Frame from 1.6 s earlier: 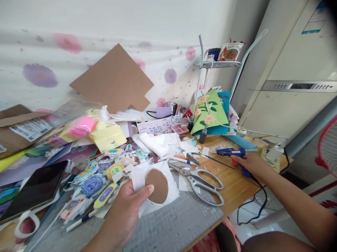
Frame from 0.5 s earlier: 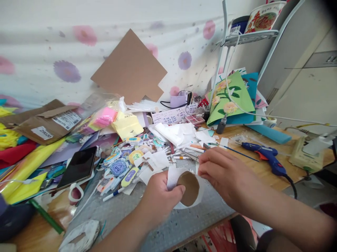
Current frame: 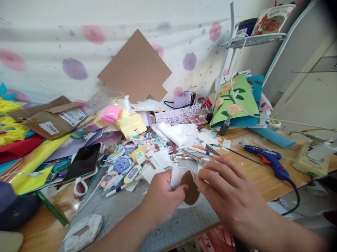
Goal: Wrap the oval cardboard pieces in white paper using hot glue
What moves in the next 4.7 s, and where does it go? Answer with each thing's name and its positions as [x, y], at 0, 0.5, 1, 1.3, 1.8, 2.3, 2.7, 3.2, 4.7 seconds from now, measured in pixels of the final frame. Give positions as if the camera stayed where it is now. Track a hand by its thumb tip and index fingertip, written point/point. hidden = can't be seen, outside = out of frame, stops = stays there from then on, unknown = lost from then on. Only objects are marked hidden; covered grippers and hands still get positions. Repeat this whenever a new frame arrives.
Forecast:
oval cardboard piece with white paper wrap: [189, 188] [193, 196] [188, 194] [194, 197] [195, 202] [193, 195] [193, 191] [190, 187] [189, 190]
left hand: [191, 188]/[191, 183] [188, 196]/[188, 196] [188, 193]/[183, 196] [191, 195]/[185, 197] [189, 197]/[183, 200] [191, 190]/[186, 188] [187, 185]/[185, 189] [187, 183]/[182, 190] [188, 182]/[187, 181]
right hand: [205, 191]/[195, 186] [197, 175]/[193, 175] [198, 190]/[188, 189] [205, 174]/[202, 179] [193, 179]/[199, 188] [213, 176]/[205, 179] [204, 181]/[210, 190] [198, 175]/[199, 185] [192, 178]/[203, 193]

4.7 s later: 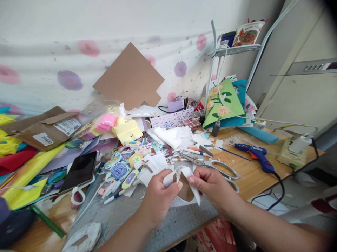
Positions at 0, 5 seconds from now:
oval cardboard piece with white paper wrap: [184, 188] [184, 203]
blue hot glue gun: [255, 152] [227, 174]
left hand: [183, 181]/[182, 180] [183, 199]/[178, 197]
right hand: [185, 177]/[197, 189] [228, 193]/[228, 192]

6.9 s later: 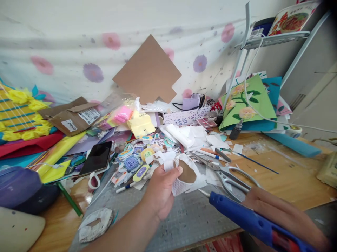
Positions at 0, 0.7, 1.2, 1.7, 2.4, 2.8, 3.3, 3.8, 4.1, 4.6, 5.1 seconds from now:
oval cardboard piece with white paper wrap: [186, 173] [186, 173] [187, 172] [191, 177] [189, 177] [184, 174] [186, 173] [180, 169] [183, 172] [184, 173] [186, 174]
blue hot glue gun: [258, 225] [247, 201] [238, 183] [230, 167] [243, 174] [252, 180] [241, 178] [252, 203] [244, 186] [238, 190] [243, 189]
left hand: [185, 165]/[185, 160] [184, 167]/[184, 160] [185, 165]/[185, 160] [191, 170]/[188, 165] [188, 169]/[187, 163] [183, 166]/[182, 160] [185, 166]/[184, 158] [180, 163]/[178, 155] [182, 166]/[182, 158] [183, 166]/[184, 159] [185, 168]/[182, 160]
right hand: [246, 221]/[240, 218] [233, 202]/[240, 211] unknown

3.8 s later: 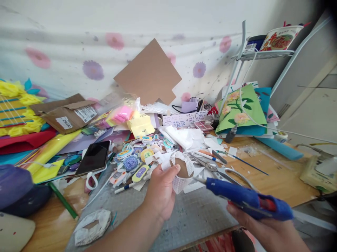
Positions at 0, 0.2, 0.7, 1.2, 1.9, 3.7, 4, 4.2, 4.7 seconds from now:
oval cardboard piece with white paper wrap: [182, 169] [185, 172] [186, 173] [187, 174] [189, 177] [187, 173] [190, 176] [194, 180] [194, 182]
blue hot glue gun: [249, 200] [241, 185] [236, 189] [241, 187] [234, 189] hidden [278, 159] stops
left hand: [182, 163]/[180, 156] [184, 166]/[183, 159] [186, 167]/[186, 160] [187, 169]/[184, 161] [189, 171]/[186, 167] [187, 167]/[186, 160] [190, 170]/[189, 165] [195, 175]/[194, 167] [195, 176]/[195, 171]
right hand: [227, 206]/[225, 205] [225, 194]/[227, 199] [224, 195]/[221, 195] [222, 193]/[219, 190] [220, 191]/[216, 189] unknown

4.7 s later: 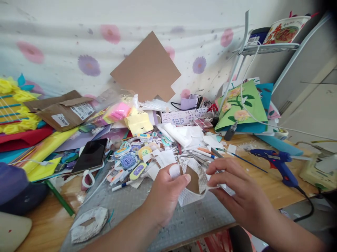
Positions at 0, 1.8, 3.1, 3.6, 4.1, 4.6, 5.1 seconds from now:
oval cardboard piece with white paper wrap: [192, 181] [188, 175] [190, 178] [195, 187] [195, 189] [200, 193] [183, 169]
blue hot glue gun: [276, 159] [271, 193] [270, 183] [246, 184] [246, 169] [233, 166] [251, 208]
left hand: [193, 175]/[193, 170] [186, 169]/[183, 172] [192, 173]/[190, 167] [198, 180]/[198, 174] [199, 182]/[198, 176] [202, 187]/[206, 180] [182, 164]/[182, 161]
right hand: [214, 184]/[210, 189] [244, 196]/[242, 188] [227, 189]/[230, 172] [211, 185]/[213, 181] [218, 172]/[218, 166] [211, 175]/[212, 170] [230, 217]/[231, 207]

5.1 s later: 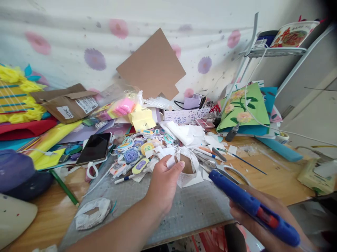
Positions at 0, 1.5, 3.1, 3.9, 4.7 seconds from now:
oval cardboard piece with white paper wrap: [186, 166] [184, 165] [186, 165] [192, 172] [191, 172]
blue hot glue gun: [251, 205] [222, 215] [275, 161] stops
left hand: [185, 161]/[185, 158] [183, 160]/[183, 159] [186, 158]/[183, 150] [192, 167]/[191, 155] [192, 167]/[191, 158]
right hand: [230, 213]/[231, 204] [219, 218]/[217, 216] [277, 160]/[278, 159] [203, 183]/[205, 174] [204, 184]/[206, 174]

